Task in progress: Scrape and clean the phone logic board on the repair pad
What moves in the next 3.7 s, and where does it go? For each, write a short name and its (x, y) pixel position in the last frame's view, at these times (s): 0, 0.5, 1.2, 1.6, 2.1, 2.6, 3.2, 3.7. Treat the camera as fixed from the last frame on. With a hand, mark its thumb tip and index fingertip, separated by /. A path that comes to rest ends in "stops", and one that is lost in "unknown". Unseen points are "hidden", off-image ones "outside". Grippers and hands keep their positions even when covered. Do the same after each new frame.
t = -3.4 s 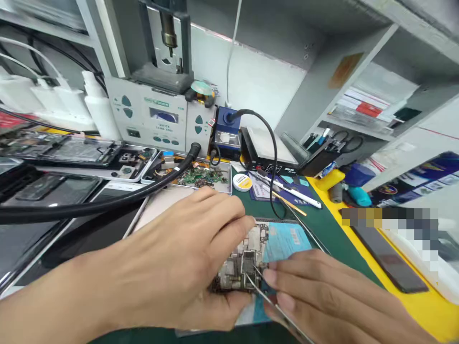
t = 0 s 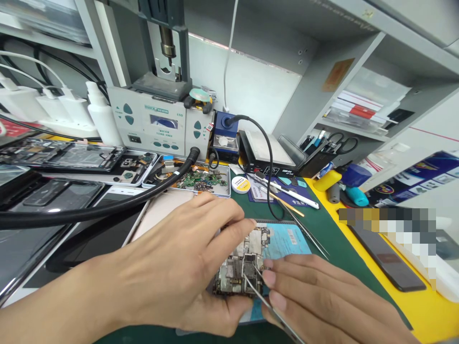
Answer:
phone logic board: (242, 262) (245, 266) (240, 262) (240, 265) (243, 266) (243, 283) (246, 284) (247, 287)
curved metal tweezers: (275, 314) (319, 308) (338, 193) (289, 193) (280, 190) stops
gold-handled scalpel: (285, 204) (285, 204) (285, 204) (285, 204) (285, 204) (329, 229) (306, 229) (304, 239)
left hand: (236, 282)/(251, 235) (242, 287)/(257, 237) (238, 280)/(253, 235) (237, 290)/(249, 244) (240, 293)/(249, 241) (251, 328)/(234, 276) (251, 310)/(248, 262) (248, 326)/(233, 271)
right hand: (296, 326)/(266, 307) (297, 308)/(288, 297) (308, 199)/(310, 203) (299, 207)/(301, 204) (295, 206)/(298, 204) (327, 214)/(333, 227) (272, 237)/(281, 261) (271, 247)/(279, 269)

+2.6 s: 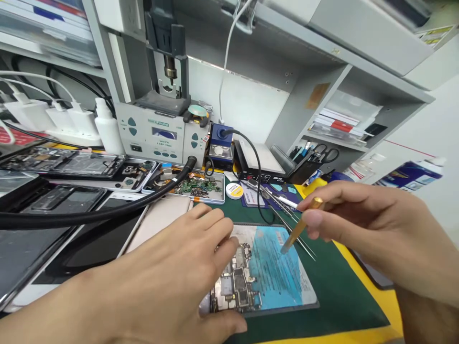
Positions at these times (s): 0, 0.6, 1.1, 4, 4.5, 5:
gold-handled scalpel: (301, 226) (285, 227) (282, 235) hidden hidden (313, 259)
left hand: (239, 318)/(225, 273) (241, 304)/(238, 261) (238, 319)/(224, 269) (232, 292)/(241, 261) (233, 292)/(244, 256) (219, 290)/(232, 265)
right hand: (298, 213)/(305, 224) (258, 235)/(265, 256) (256, 243)/(264, 263) unknown

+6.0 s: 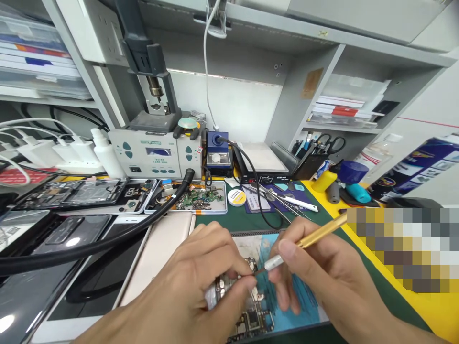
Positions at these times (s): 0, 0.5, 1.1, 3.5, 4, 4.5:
gold-handled scalpel: (307, 241) (322, 225) (333, 223) hidden (313, 317) (340, 301)
left hand: (243, 270)/(249, 289) (218, 200)/(212, 193) (225, 207)/(216, 201) (228, 320)/(227, 304) (235, 332)/(229, 306) (235, 322)/(228, 292)
right hand: (279, 240)/(285, 264) (289, 221)/(291, 243) (300, 217)/(297, 238) unknown

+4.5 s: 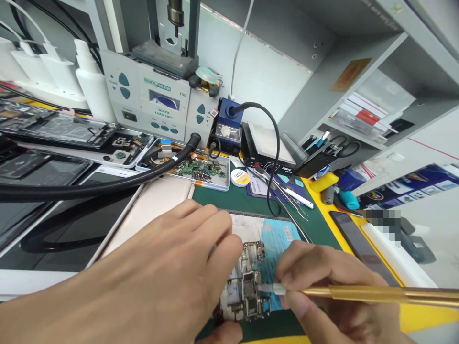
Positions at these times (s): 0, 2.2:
gold-handled scalpel: (359, 293) (361, 306)
left hand: (229, 297)/(228, 268) (216, 297)/(249, 255)

